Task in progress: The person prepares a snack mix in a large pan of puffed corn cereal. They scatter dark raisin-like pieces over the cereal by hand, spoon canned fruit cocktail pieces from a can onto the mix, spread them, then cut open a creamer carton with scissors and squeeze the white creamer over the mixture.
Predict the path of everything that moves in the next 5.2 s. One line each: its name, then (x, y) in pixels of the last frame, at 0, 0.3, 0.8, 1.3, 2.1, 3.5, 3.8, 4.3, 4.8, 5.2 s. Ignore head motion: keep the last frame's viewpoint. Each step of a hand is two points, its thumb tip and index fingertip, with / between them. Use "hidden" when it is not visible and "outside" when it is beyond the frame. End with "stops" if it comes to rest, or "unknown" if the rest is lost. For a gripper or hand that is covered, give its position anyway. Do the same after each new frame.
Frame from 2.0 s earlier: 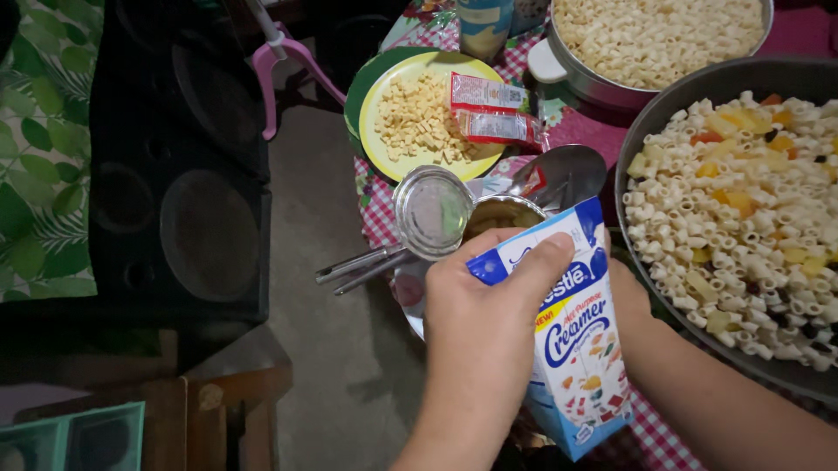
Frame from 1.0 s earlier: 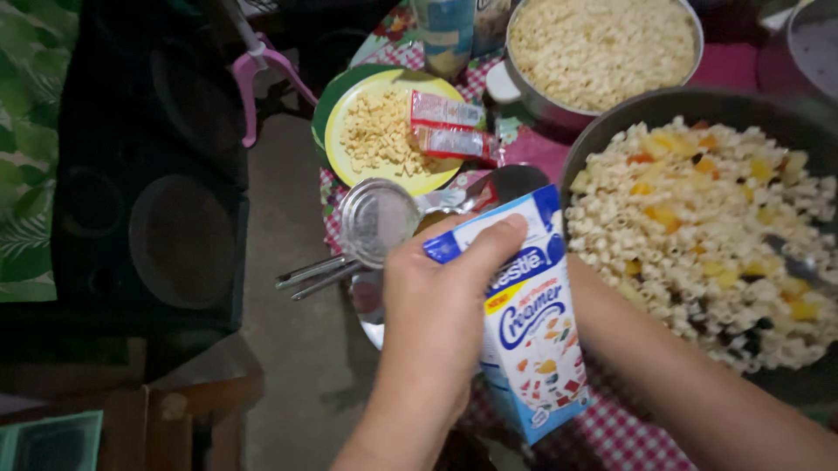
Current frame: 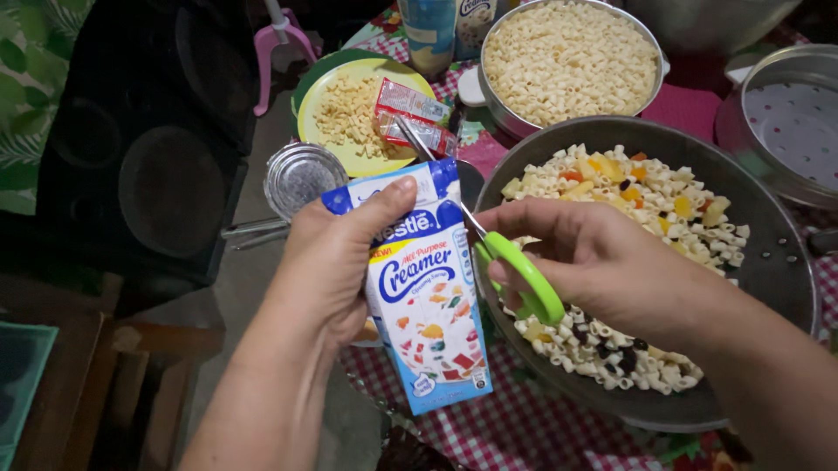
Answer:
blue and white Nestle creamer carton: (416, 285) (421, 291) (421, 325) (383, 317) (377, 290) (384, 302) (380, 303) (387, 281) (388, 274) (388, 267)
green-handled scissors: (482, 235) (490, 190) (464, 221) (459, 259) (471, 268) (476, 280) (472, 281) (475, 271) (470, 261) (467, 251)
left hand: (409, 185)/(420, 181) (419, 198)/(427, 192) (441, 260)/(438, 228) (402, 248)/(405, 219) (379, 216)/(391, 198) (390, 224)/(419, 217) (390, 226)/(409, 214) (403, 210)/(423, 207) (406, 203)/(426, 194) (411, 195)/(431, 188)
right hand: (498, 264)/(468, 233) (491, 224)/(479, 178) (464, 251)/(461, 205) (470, 297)/(457, 254) (481, 306)/(453, 254) (457, 342)/(451, 277) (452, 339)/(449, 290) (449, 322)/(458, 269) (438, 317)/(456, 261) (433, 305)/(455, 254)

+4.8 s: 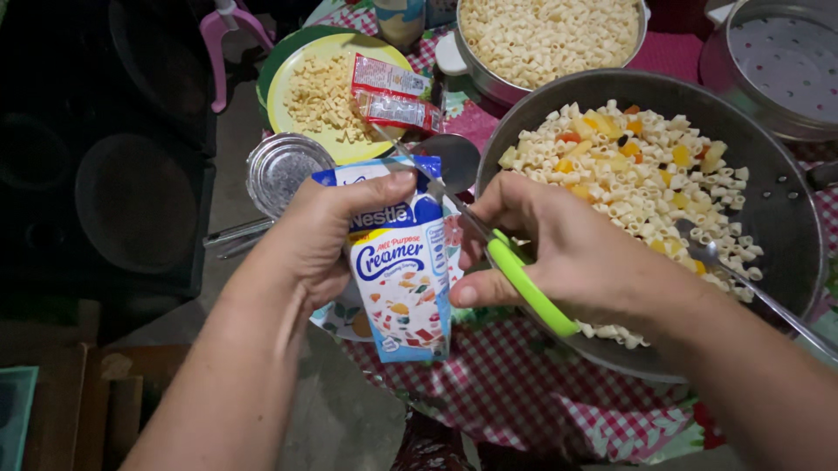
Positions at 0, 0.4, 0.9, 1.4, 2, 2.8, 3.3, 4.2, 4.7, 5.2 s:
blue and white Nestle creamer carton: (395, 260) (395, 252) (395, 258) (378, 268) (371, 262) (410, 241) (519, 272) (532, 283) (502, 303) (525, 271)
green-handled scissors: (487, 235) (482, 226) (474, 227) (461, 223) (448, 290) (450, 295) stops
left hand: (406, 183)/(424, 172) (412, 174)/(429, 165) (417, 182)/(434, 179) (407, 207)/(419, 202) (396, 200)/(403, 187) (445, 154)/(468, 169) (557, 159)/(562, 174) (551, 194)/(541, 205) (514, 216)/(508, 228) (545, 203)/(526, 230)
right hand: (457, 298)/(464, 237) (448, 286)/(462, 231) (438, 269)/(454, 230) (426, 259)/(443, 199) (448, 276)/(448, 242) (513, 164)/(452, 190) (554, 213)/(530, 226) (564, 223)/(522, 233) (524, 241)/(490, 255) (560, 216)/(509, 225)

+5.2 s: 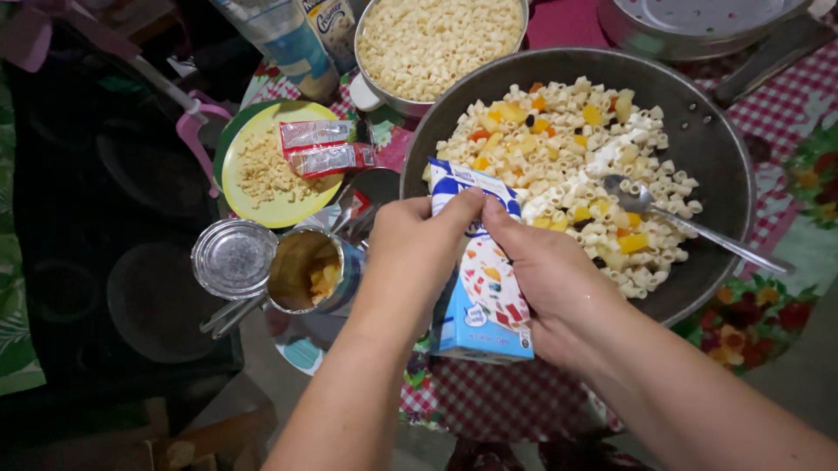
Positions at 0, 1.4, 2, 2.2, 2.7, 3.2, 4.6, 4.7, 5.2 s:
blue and white Nestle creamer carton: (479, 264) (450, 207) (483, 202) (480, 207) (461, 211) (500, 187) (478, 292) (471, 293) (459, 283)
left hand: (471, 198)/(471, 225) (441, 144)/(439, 173) (490, 156)/(475, 180) (481, 161)/(466, 189) (454, 169)/(446, 194) (499, 145)/(489, 163) (490, 256)/(485, 274) (480, 261)/(480, 277) (467, 249)/(473, 262)
right hand: (495, 204)/(456, 225) (471, 174)/(432, 195) (507, 169)/(467, 194) (499, 172)/(461, 196) (475, 178)/(445, 201) (517, 161)/(479, 186) (503, 270)/(457, 277) (495, 270)/(450, 277) (485, 261)/(438, 272)

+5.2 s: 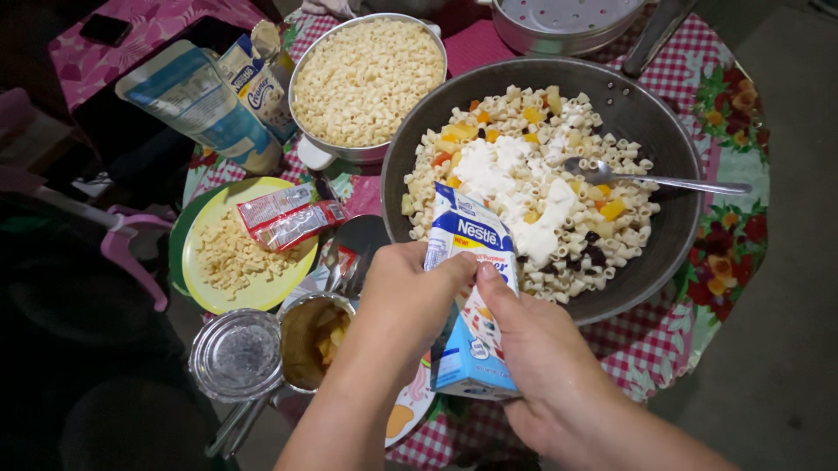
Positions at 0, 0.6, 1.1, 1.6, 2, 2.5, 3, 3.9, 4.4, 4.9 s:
blue and white Nestle creamer carton: (471, 293) (474, 278) (499, 249) (505, 233) (502, 241) (500, 249) (489, 261) (496, 254) (500, 214) (500, 196)
left hand: (469, 257)/(477, 269) (472, 234)/(481, 255) (493, 180)/(480, 207) (492, 166)/(491, 185) (489, 150)/(467, 166) (481, 166)/(464, 164) (492, 176)/(480, 179) (498, 186)/(482, 199) (514, 212)/(485, 231) (507, 210)/(487, 224)
right hand: (489, 264)/(447, 290) (504, 234)/(456, 258) (526, 204)/(479, 240) (525, 190)/(484, 221) (522, 188)/(477, 222) (515, 203)/(471, 243) (505, 212)/(465, 248) (512, 212)/(476, 243) (513, 196)/(477, 218) (518, 184)/(500, 223)

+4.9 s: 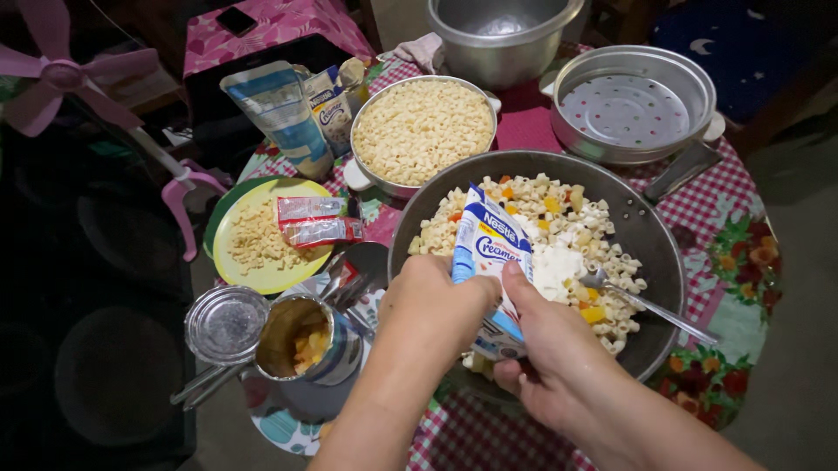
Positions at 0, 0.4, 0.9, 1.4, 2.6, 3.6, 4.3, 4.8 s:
blue and white Nestle creamer carton: (492, 270) (485, 276) (492, 260) (484, 263) (496, 247) (505, 250) (491, 273) (506, 276)
left hand: (489, 285)/(473, 291) (475, 270)/(480, 283) (482, 255)/(485, 294) (462, 274)/(473, 300) (462, 270)/(430, 242) (473, 273)/(459, 233) (492, 269)/(483, 259) (501, 261)/(493, 259)
right hand: (513, 264)/(488, 293) (509, 271)/(479, 294) (505, 268)/(489, 286) (489, 280)/(477, 293) (498, 259)/(470, 265) (508, 266)/(491, 278) (531, 269)/(509, 274) (510, 284)/(520, 265)

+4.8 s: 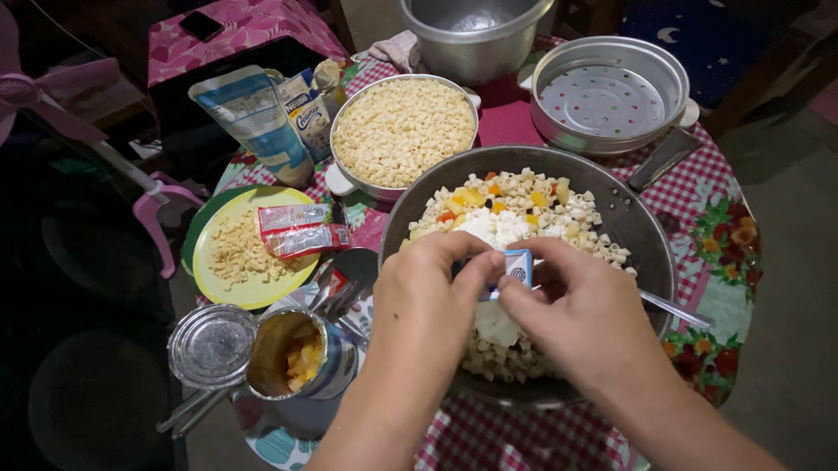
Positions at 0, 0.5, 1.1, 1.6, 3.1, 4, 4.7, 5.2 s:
blue and white Nestle creamer carton: (500, 272) (498, 269) (480, 255) (488, 239) (508, 265) (520, 248) (525, 259) (521, 256)
left hand: (495, 258)/(486, 256) (497, 285)/(485, 233) (487, 282)/(491, 216) (477, 243)/(470, 218) (479, 276)/(471, 244) (490, 228)/(493, 206) (491, 248)/(509, 214) (486, 247)/(499, 224)
right hand: (504, 280)/(512, 260) (503, 281)/(525, 261) (510, 262)/(512, 259) (507, 255)/(511, 244) (509, 260)/(511, 260) (530, 233)/(531, 238) (530, 240)/(532, 240) (538, 244)/(535, 250)

